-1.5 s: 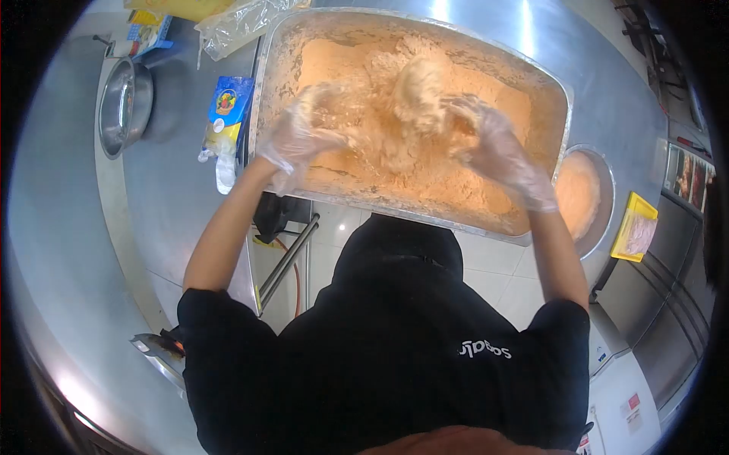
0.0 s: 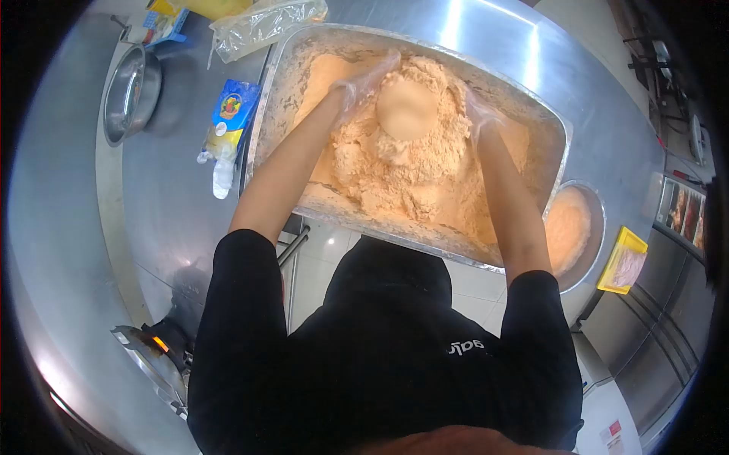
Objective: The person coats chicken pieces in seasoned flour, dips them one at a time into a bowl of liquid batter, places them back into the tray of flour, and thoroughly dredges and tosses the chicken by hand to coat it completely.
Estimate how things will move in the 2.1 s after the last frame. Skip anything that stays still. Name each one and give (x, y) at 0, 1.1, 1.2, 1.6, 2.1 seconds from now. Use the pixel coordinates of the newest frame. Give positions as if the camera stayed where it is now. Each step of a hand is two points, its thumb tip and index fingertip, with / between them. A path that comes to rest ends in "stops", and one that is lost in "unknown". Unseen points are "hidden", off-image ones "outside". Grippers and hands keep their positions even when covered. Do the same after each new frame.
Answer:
flour-coated chicken piece: (408, 111) (416, 139) (419, 156) (462, 180) hidden
left hand: (402, 56)/(386, 63) (412, 128)/(413, 112) (418, 143)/(418, 126) (473, 174)/(472, 171) (472, 131)/(473, 135)
right hand: (447, 78)/(449, 91) (479, 169)/(485, 152) (481, 190)/(489, 170) (466, 232)/(482, 195) (483, 274)/(498, 249)

